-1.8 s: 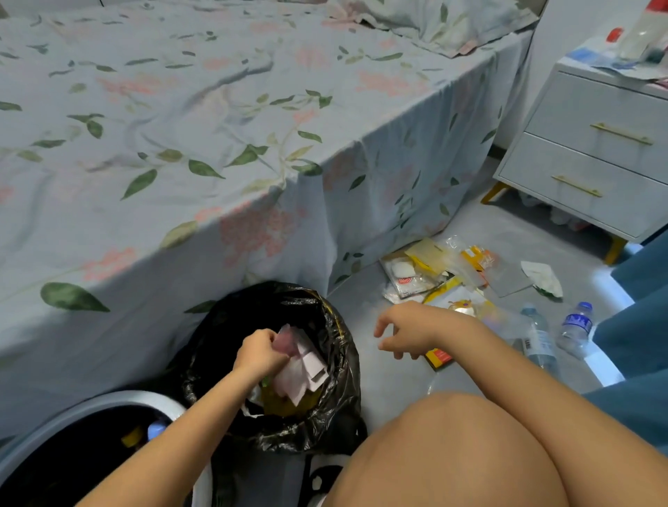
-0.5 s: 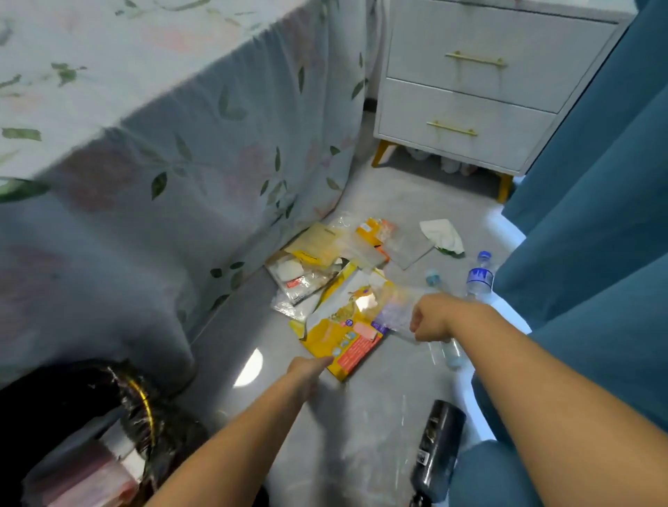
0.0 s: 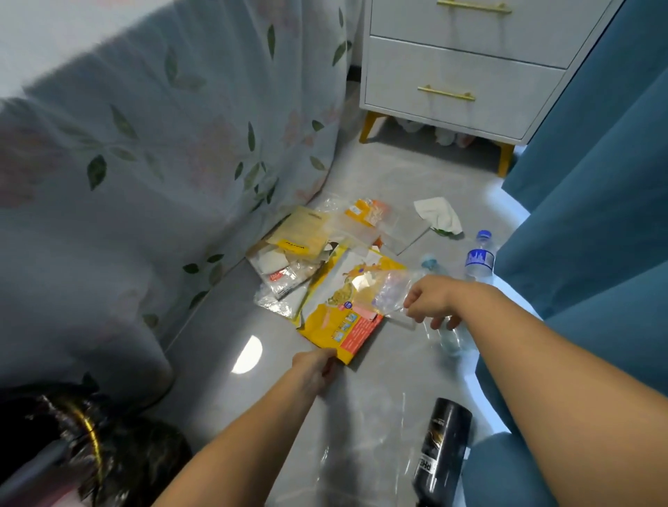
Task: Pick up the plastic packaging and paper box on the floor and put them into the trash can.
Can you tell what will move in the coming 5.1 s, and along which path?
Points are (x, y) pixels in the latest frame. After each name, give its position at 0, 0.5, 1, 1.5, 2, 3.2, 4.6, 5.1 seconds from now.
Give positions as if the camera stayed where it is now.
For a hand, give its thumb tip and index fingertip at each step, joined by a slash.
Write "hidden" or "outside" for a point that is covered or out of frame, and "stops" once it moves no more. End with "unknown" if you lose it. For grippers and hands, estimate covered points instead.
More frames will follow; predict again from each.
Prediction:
large yellow printed package: (340, 305) (305, 352) (126, 436) (32, 472) outside (29, 497) outside outside
clear crinkled plastic bag: (391, 293) hidden hidden hidden hidden hidden hidden (359, 367)
left hand: (337, 354)/(328, 352) (285, 361)/(280, 366) outside outside outside outside (105, 362)/(99, 365) (347, 433)/(328, 401)
right hand: (411, 312)/(409, 311) (354, 300)/(356, 298) (166, 397)/(187, 269) (47, 398)/(29, 372) outside outside/(87, 445) (205, 426)/(223, 395) (463, 423)/(468, 402)

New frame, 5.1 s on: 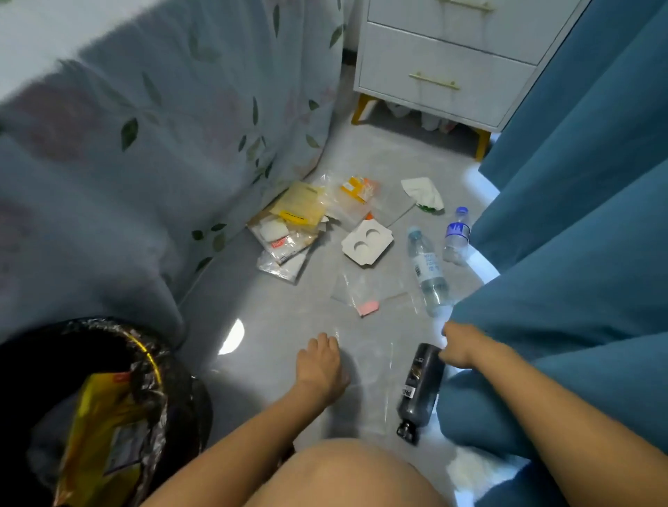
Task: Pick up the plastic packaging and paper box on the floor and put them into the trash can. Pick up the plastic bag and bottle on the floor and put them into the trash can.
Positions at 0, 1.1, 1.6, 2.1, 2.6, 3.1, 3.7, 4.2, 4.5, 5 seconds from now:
clear plastic zip bag: (363, 382) (321, 308) (30, 413) outside outside outside outside outside outside hidden
black plastic bottle: (421, 389) (374, 348) (240, 357) outside outside outside outside outside hidden hidden
left hand: (348, 369)/(331, 346) (329, 338)/(321, 345) (65, 398)/(44, 405) (38, 420)/outside outside outside outside outside (38, 369)/(37, 376) (302, 265)/(296, 264)
right hand: (443, 352)/(447, 339) (358, 339)/(372, 344) (214, 352)/(241, 335) outside/(59, 389) outside (36, 450)/(31, 451) (63, 444)/(52, 448) (137, 417)/(137, 408) (193, 338)/(201, 332) (363, 264)/(360, 262)

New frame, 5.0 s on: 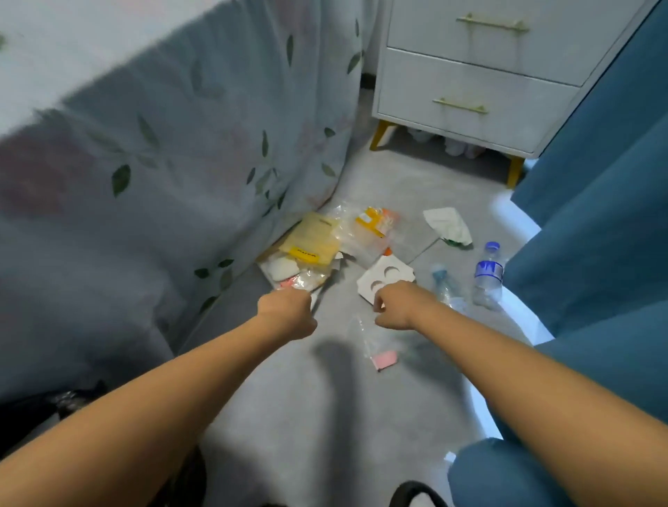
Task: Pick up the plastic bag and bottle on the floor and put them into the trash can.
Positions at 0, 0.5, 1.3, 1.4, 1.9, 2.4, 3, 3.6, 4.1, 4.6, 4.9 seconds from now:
clear crinkled plastic bag: (386, 335) (386, 335) (363, 332) (353, 336) (340, 331) (354, 328) (323, 376) (316, 365) (312, 344) (312, 333) (315, 334)
white paper box insert with two holes: (384, 277) (384, 277) (384, 277) (388, 279) (388, 277) (385, 308) (328, 337) (312, 326) (305, 306) (307, 296) (309, 295)
small pink scrap: (384, 360) (384, 360) (384, 360) (384, 360) (384, 360) (384, 360) (384, 360) (358, 373) (357, 309) (356, 258) (374, 253)
left hand: (311, 316)/(306, 312) (364, 327)/(351, 316) (352, 321)/(348, 321) (340, 325)/(339, 326) (330, 327)/(325, 326) (345, 309)/(359, 313) (325, 338)/(326, 337) (314, 329)/(314, 326) (304, 308)/(308, 305) (306, 298)/(309, 296) (308, 298)/(313, 297)
right hand: (381, 316)/(377, 311) (398, 324)/(406, 294) (391, 299)/(407, 302) (391, 289)/(412, 295) (394, 290)/(390, 283) (381, 323)/(392, 306) (375, 397)/(365, 365) (361, 393)/(368, 381) (355, 271)/(359, 273) (361, 256)/(364, 257) (370, 252)/(377, 244)

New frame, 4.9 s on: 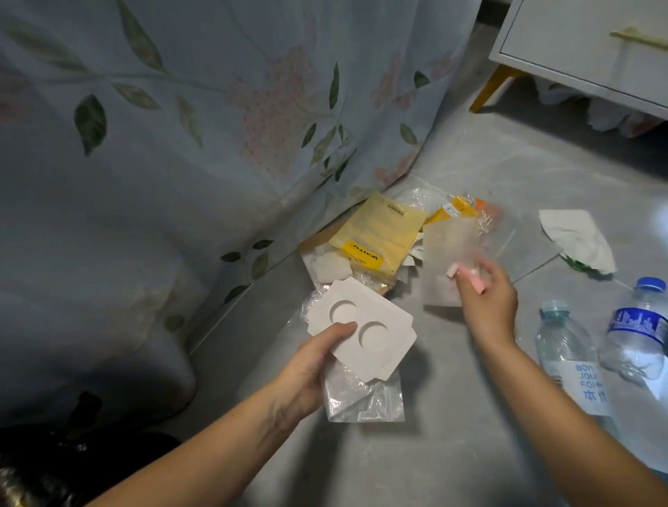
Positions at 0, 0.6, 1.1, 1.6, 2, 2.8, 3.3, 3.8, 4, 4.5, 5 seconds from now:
clear crinkled plastic bag: (363, 394) outside hidden outside outside outside outside outside outside hidden hidden
white paper box insert with two holes: (361, 327) (404, 393) outside outside outside outside outside outside outside hidden hidden
small pink scrap: (468, 276) (402, 323) (168, 487) hidden hidden hidden hidden outside outside hidden hidden
frosted plastic bag: (454, 261) (449, 303) (251, 370) outside outside outside outside outside outside stops
tall clear bottle with pale blue cap: (574, 374) (574, 374) (574, 374) (574, 374) (574, 374) (574, 374) (574, 374) (574, 374) (574, 374) (574, 374) (546, 345)
left hand: (359, 329)/(365, 325) (397, 389)/(394, 369) outside outside outside unknown
right hand: (457, 268)/(468, 256) (437, 325)/(432, 333) (151, 469)/(170, 478) unknown

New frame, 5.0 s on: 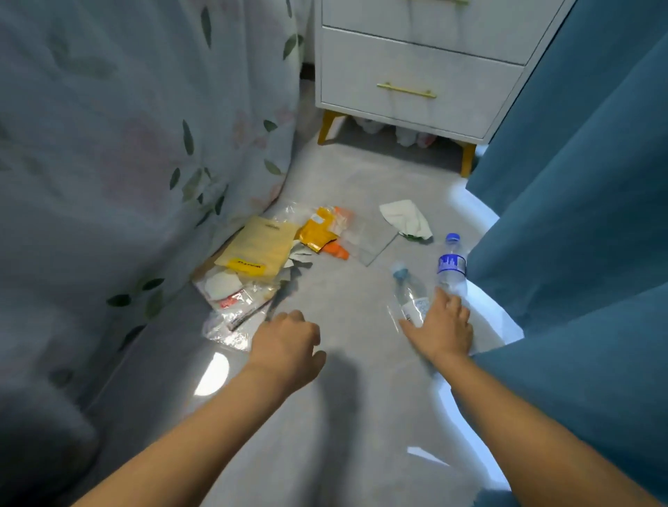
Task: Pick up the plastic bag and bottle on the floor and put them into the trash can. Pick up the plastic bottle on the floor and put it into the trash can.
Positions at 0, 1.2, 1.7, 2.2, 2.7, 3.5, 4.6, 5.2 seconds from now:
tall clear bottle with pale blue cap: (417, 305) (316, 321) (316, 323) (304, 354) hidden hidden hidden hidden
small bottle with blue label and cap: (451, 267) (449, 265) (432, 265) (371, 290) hidden hidden hidden hidden
left hand: (327, 344)/(319, 329) (322, 296)/(317, 307) (322, 299)/(312, 310) (318, 323)/(300, 326) unknown
right hand: (401, 319)/(438, 292) (430, 259)/(469, 245) (416, 268)/(443, 267) (352, 286)/(371, 281) outside/(79, 282) unknown

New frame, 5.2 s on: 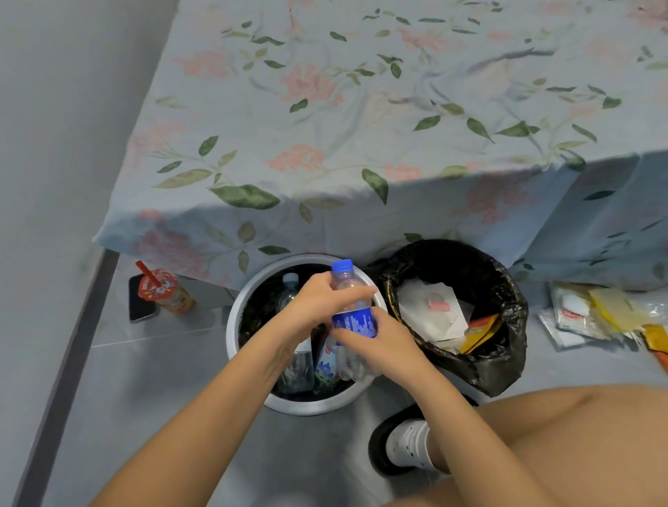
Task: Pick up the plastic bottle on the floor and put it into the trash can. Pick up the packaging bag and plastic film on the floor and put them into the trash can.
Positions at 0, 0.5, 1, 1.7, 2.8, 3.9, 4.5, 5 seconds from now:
tall clear bottle with pale blue cap: (295, 350) (295, 350) (295, 350) (297, 334) (308, 348) hidden hidden hidden
small bottle with blue label and cap: (353, 319) (327, 331) (331, 359) (327, 356) (327, 356) hidden hidden hidden
pale yellow pouch with plastic film: (620, 309) (620, 309) (620, 309) (620, 309) (620, 309) (620, 309) (625, 310) (656, 299)
left hand: (375, 290)/(364, 292) (346, 299)/(320, 301) (352, 339)/(325, 310) (297, 308)/(265, 296) (301, 333)/(272, 311) (609, 297)/(598, 284) (611, 316)/(594, 293) (638, 301)/(638, 303)
right hand: (334, 329)/(346, 320) (350, 348)/(351, 336) (361, 350)/(355, 340) (360, 349)/(356, 335) (364, 356)/(360, 342) outside (657, 377)/(648, 371) outside

